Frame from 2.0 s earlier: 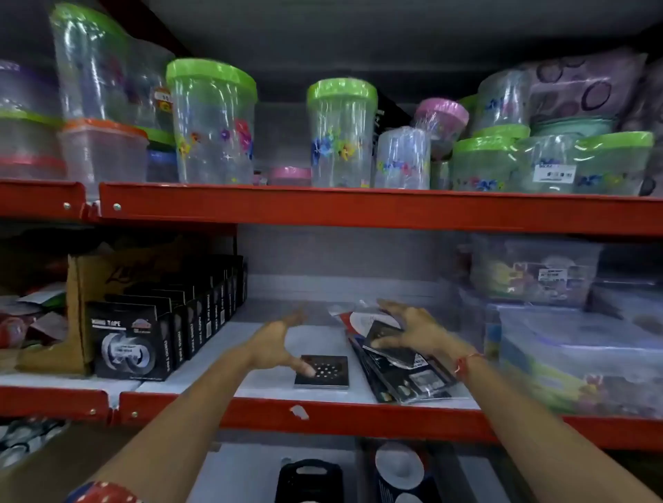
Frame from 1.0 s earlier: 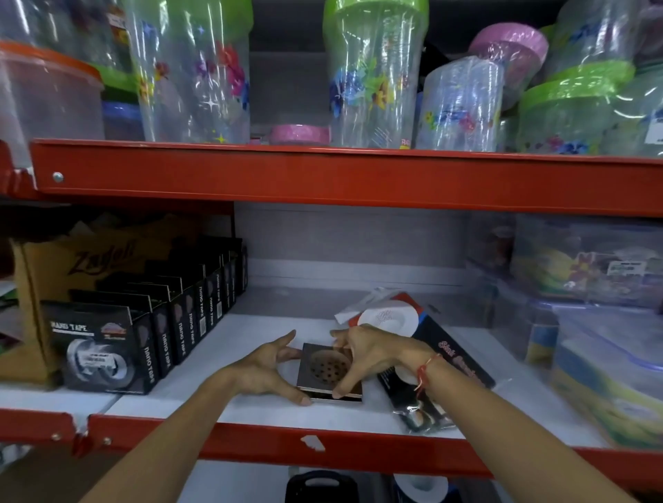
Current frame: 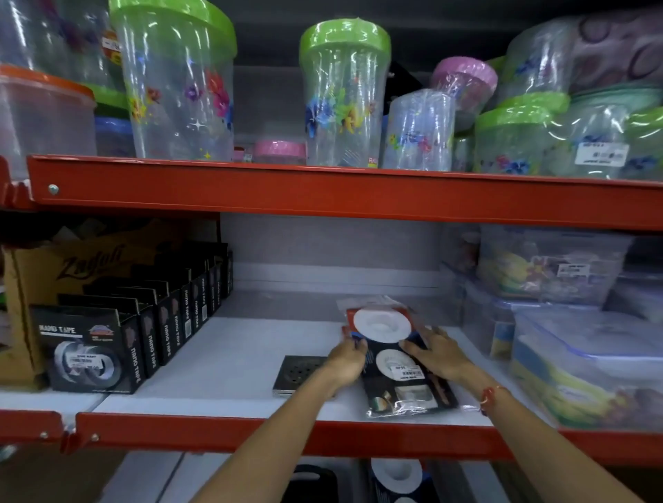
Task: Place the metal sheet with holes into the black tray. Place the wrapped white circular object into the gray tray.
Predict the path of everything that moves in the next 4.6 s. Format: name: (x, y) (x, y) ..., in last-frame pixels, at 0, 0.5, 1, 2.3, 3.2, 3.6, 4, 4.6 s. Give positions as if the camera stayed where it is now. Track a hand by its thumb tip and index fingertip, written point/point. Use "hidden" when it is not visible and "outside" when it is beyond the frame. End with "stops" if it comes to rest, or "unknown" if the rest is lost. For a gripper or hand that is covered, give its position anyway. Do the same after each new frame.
square perforated metal drain cover: (300, 372) (300, 372) (304, 372) outside outside outside hidden hidden
square perforated metal drain cover: (313, 383) (313, 383) (313, 383) (313, 383) (304, 379) (299, 399) outside outside
wrapped pack of white round strainers: (393, 357) (412, 354) stops
left hand: (364, 341)/(363, 345) (383, 346)/(373, 324) (272, 374)/(266, 339) (238, 405)/(242, 367) stops
right hand: (399, 342)/(410, 324) (418, 338)/(427, 328) (303, 396)/(311, 349) outside/(294, 502) (294, 413)/(309, 357) (295, 446)/(306, 368) outside/(289, 502) outside

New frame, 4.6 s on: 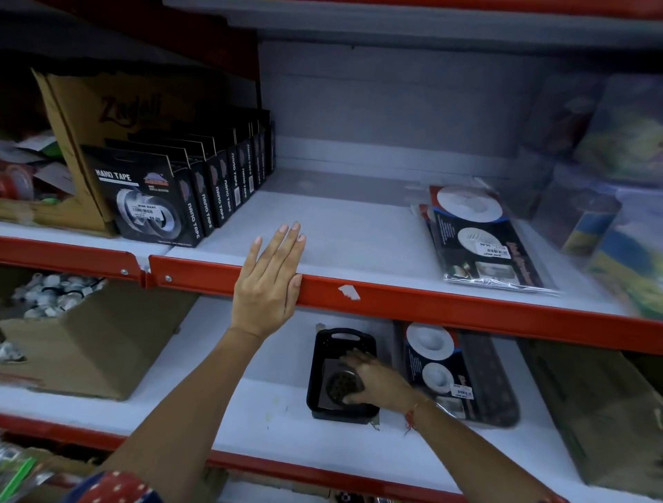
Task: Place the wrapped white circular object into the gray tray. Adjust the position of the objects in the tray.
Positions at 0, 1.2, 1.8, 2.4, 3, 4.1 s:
wrapped pack of white round strainers: (479, 234) (483, 230) (447, 451) (459, 408) (468, 422) (468, 422)
wrapped pack of white round strainers: (425, 222) (425, 222) (425, 222) (425, 222) (425, 222) (394, 401)
left hand: (295, 264)/(297, 232) (460, 225)/(452, 221) (420, 498)/(406, 483) (437, 411)/(438, 412) (449, 244)/(440, 236) outside/(393, 464)
right hand: (344, 401)/(341, 354) (522, 233)/(517, 223) (508, 485)/(505, 452) (509, 410)/(501, 408) (544, 249)/(541, 245) (487, 482)/(466, 439)

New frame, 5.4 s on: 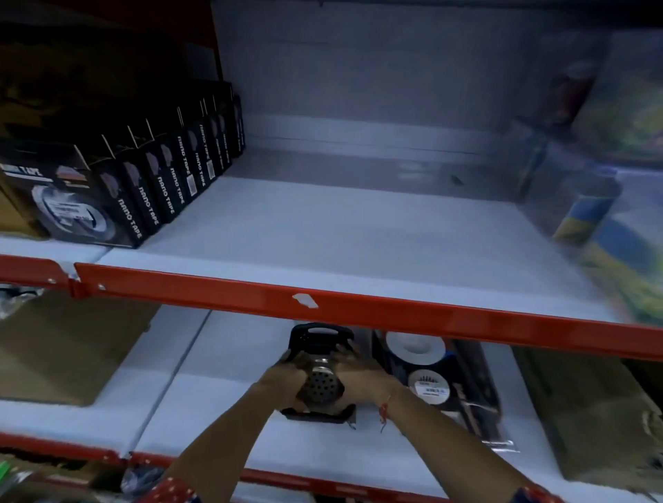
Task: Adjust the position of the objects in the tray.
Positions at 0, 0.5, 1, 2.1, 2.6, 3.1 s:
wrapped pack of white round strainers: (430, 381) (430, 381) (430, 381) (408, 359) stops
black plastic tray: (319, 373) (319, 373) (314, 380) (319, 380) (317, 400) (314, 466)
gray plastic tray: (440, 376) (440, 376) (440, 376) (440, 376) (439, 386) (447, 469)
left hand: (312, 399)/(308, 363) (302, 396)/(310, 353) (342, 360)/(337, 327) (411, 405)/(394, 355) (317, 462)/(333, 439) outside/(336, 471)
right hand: (331, 409)/(328, 364) (338, 409)/(329, 364) (334, 376)/(341, 332) (446, 400)/(425, 362) (407, 446)/(398, 414) outside/(397, 495)

